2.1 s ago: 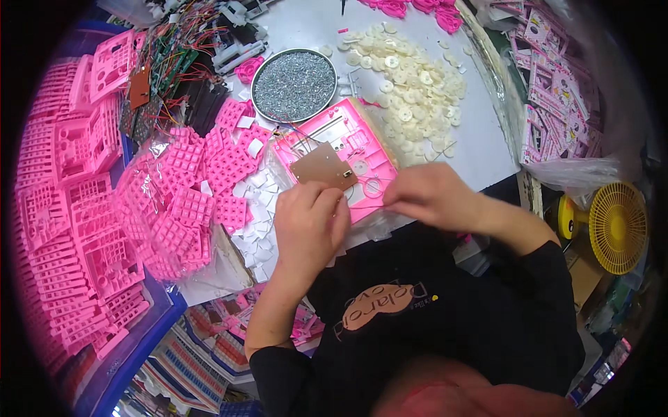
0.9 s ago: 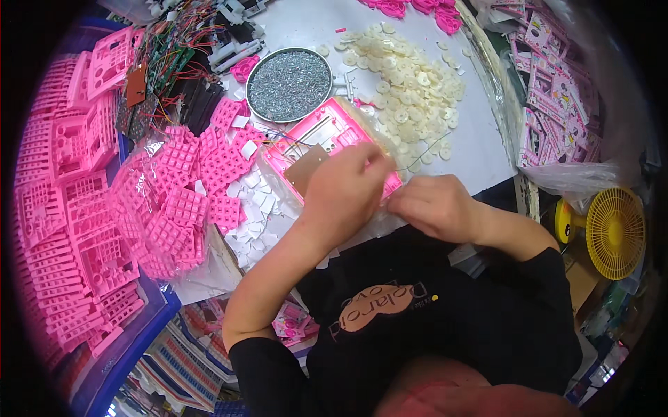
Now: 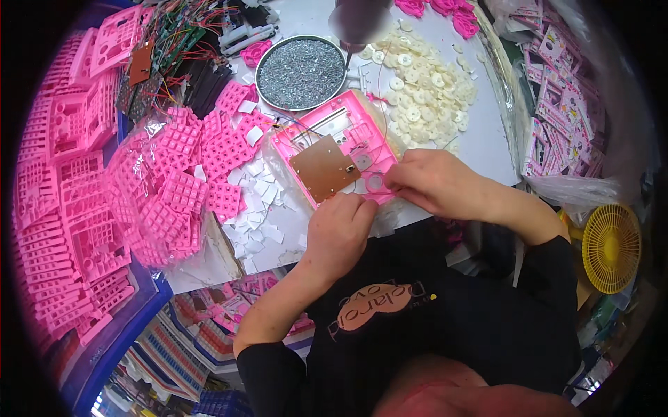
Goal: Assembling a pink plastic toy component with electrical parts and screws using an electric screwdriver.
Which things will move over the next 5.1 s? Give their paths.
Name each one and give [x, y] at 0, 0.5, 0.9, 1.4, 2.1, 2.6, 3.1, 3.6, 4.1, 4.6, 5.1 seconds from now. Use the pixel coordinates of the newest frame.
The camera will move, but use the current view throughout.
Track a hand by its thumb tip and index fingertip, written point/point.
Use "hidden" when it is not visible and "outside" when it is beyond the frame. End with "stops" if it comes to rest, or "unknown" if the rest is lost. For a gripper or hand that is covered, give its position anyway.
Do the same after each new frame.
pink toy panel with circuit board and wires: [338, 153] [333, 153] [339, 154] [337, 165] stops
left hand: [370, 214]/[371, 206] [369, 214]/[377, 202] [368, 220]/[394, 195] [371, 217]/[391, 193] [308, 135]/[283, 116] [288, 126]/[286, 117] [297, 129]/[305, 119] [276, 130]/[278, 120] [296, 130]/[301, 117] [305, 129]/[311, 114] [310, 130]/[307, 124]
right hand: [404, 196]/[390, 185] [402, 194]/[400, 185] [416, 199]/[402, 188] [321, 131]/[326, 121] [337, 194]/[325, 181] [301, 106]/[275, 104] [345, 141]/[325, 126] [349, 153]/[321, 149] [349, 158]/[319, 150] [349, 163]/[315, 158] [351, 133]/[343, 123]

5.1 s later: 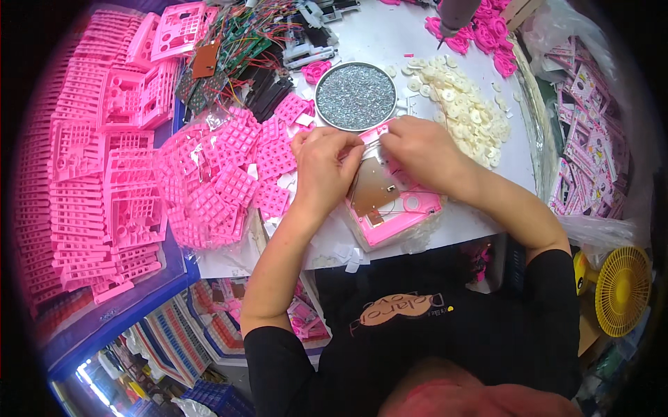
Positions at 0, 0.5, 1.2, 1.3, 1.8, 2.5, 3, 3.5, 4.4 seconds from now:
left hand: [359, 150]/[357, 144] [376, 161]/[374, 158] [387, 165]/[383, 159] [384, 164]/[380, 161] [375, 154]/[367, 149] [374, 147]/[367, 145] [373, 144]/[368, 139] [374, 228]/[379, 213] [339, 152]/[332, 149]
right hand: [395, 157]/[389, 148] [408, 187]/[404, 180] [403, 183]/[407, 176] [403, 181]/[405, 174] [392, 161]/[393, 153] [409, 174]/[393, 167] [398, 176]/[386, 162] [414, 199]/[400, 188] [372, 178]/[361, 166]

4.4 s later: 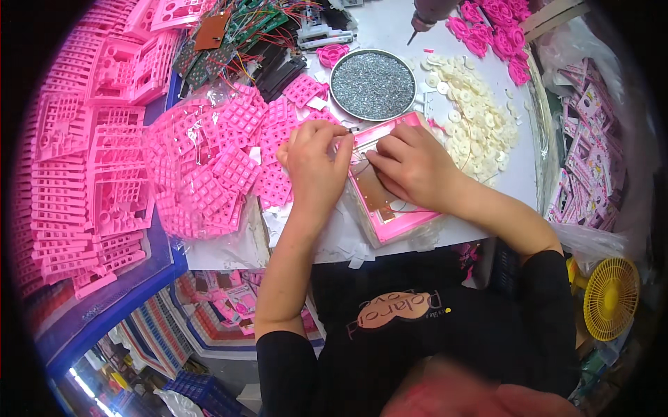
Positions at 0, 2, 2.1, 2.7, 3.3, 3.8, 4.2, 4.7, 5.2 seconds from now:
gray and black roller mechanism: hidden [458, 29] [452, 59] [383, 167] [386, 180] [376, 181] [376, 178] [382, 174] [384, 172]
electric screwdriver: [432, 13] [432, 13] [432, 13] [432, 13] [432, 13] [432, 13] [432, 13] [432, 13] [451, 14]
left hand: [349, 140]/[342, 137] [358, 170]/[356, 164] [357, 169]/[355, 163] [368, 168]/[368, 164] [380, 179]/[377, 170] [369, 165]/[364, 165] [370, 166]/[363, 166] [373, 159]/[366, 154] [377, 78]/[366, 80]
right hand: [383, 170]/[374, 157] [474, 37]/[473, 17] [477, 63]/[475, 37] [403, 177]/[394, 157] [404, 178]/[393, 162] [400, 190]/[391, 167] [394, 194]/[387, 170] [404, 193]/[391, 159] outside

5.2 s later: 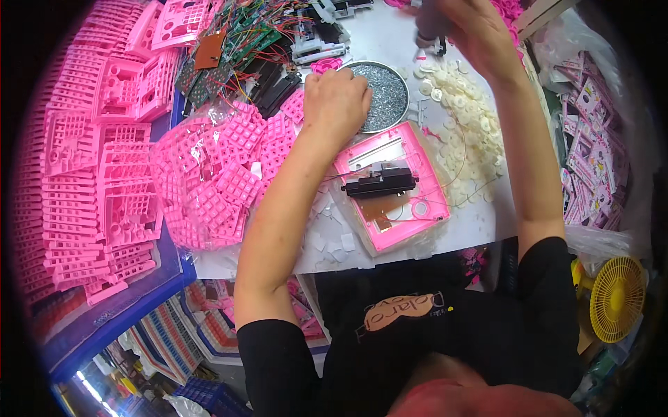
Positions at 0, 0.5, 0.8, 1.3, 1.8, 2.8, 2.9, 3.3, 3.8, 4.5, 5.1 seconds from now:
gray and black roller mechanism: [380, 182] [390, 182] [380, 176] [378, 188] [375, 190] [385, 184] [385, 186] [373, 155] stops
electric screwdriver: [434, 21] [533, 153] [522, 174] [497, 171] [484, 187] [500, 25] [500, 25] hidden hidden [480, 36] [446, 29]
left hand: [368, 91]/[358, 93] [379, 187]/[379, 183] [380, 194]/[377, 189] [378, 205]/[363, 178] [384, 204]/[363, 180] [378, 206]/[363, 183] [380, 208]/[364, 181] [373, 200]/[346, 165] [377, 190]/[362, 159] [375, 87]/[373, 85] [368, 86]/[362, 88]
right hand: outside [450, 198]/[427, 120] [412, 233]/[405, 166] [382, 197]/[375, 160] [370, 204]/[368, 175] [405, 204]/[368, 132] [411, 195]/[378, 163] [381, 143]/[393, 136] [397, 161]/[391, 143] [400, 150]/[302, 55] [380, 75]/[376, 42]

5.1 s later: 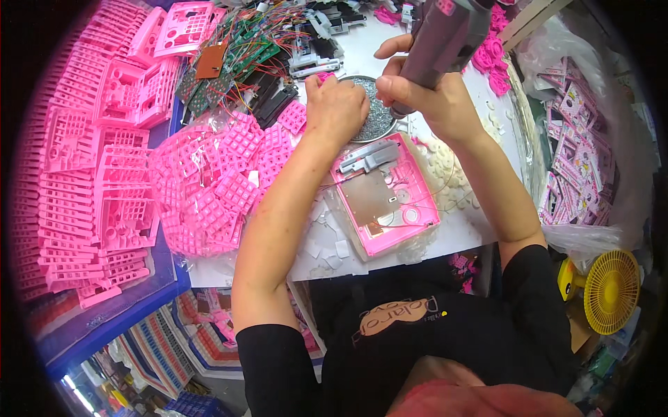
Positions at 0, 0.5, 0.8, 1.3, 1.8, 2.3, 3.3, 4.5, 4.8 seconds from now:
pink toy panel with circuit board and wires: [385, 195] [385, 195] [385, 195] [385, 205] [276, 324] hidden hidden hidden hidden
gray and black roller mechanism: [368, 157] [368, 157] [368, 157] [312, 236] [267, 302] hidden hidden hidden hidden
electric screwdriver: [438, 44] [535, 140] [511, 127] [432, 95] [456, 20] stops
dark pink round knob: hidden hidden hidden hidden hidden [462, 56] [400, 199] [395, 201] [395, 201]
pink toy panel with keypad holes: hidden hidden hidden hidden hidden hidden [125, 188] [211, 183] [307, 177]
printed cartoon face card: hidden hidden hidden hidden hidden hidden hidden [580, 105] [562, 129]
left hand: [364, 98]/[358, 100] [392, 181]/[390, 177] [391, 172]/[385, 159] [384, 169]/[375, 149] [264, 315]/[256, 295] [380, 255]/[386, 223] [115, 206]/[96, 212] [160, 198]/[159, 165] [262, 159]/[264, 136]
right hand: [378, 85]/[375, 56] [452, 158]/[456, 123] [427, 149]/[430, 121] [372, 129]/[384, 119] [464, 41]/[468, 37] [460, 50]/[463, 48] [407, 186]/[407, 178] [560, 108]/[568, 97] [581, 97]/[582, 94]

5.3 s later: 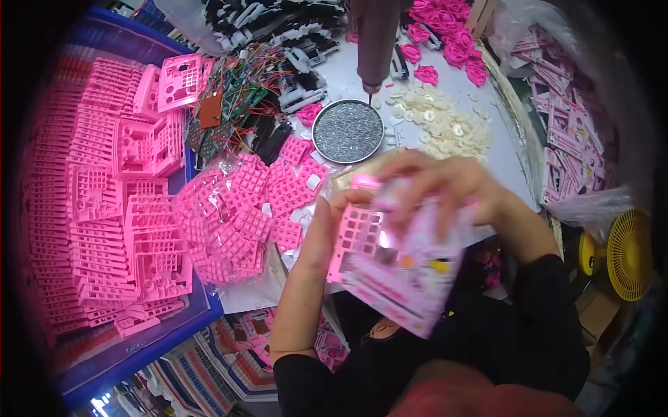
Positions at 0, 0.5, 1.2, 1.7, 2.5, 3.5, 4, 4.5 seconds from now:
pink toy panel with keypad holes: [371, 235] [358, 203] [369, 210] [366, 215] [355, 191] [378, 198] [383, 201] [384, 202]
printed cartoon face card: [407, 261] [355, 210] [359, 226] [360, 231] [355, 203] hidden hidden hidden
left hand: [328, 197]/[362, 194] [327, 211]/[302, 190] [357, 234]/[298, 202] [370, 240]/[314, 211] [315, 224]/[334, 222] [363, 260]/[372, 236] [390, 246]/[392, 217] [385, 227]/[383, 209]
right hand: [469, 230]/[444, 226] [383, 222]/[368, 185] [386, 247]/[372, 195] [382, 255]/[365, 207] [401, 231]/[386, 209] [414, 215]/[400, 177] [423, 215]/[406, 189] [401, 109]/[400, 105]

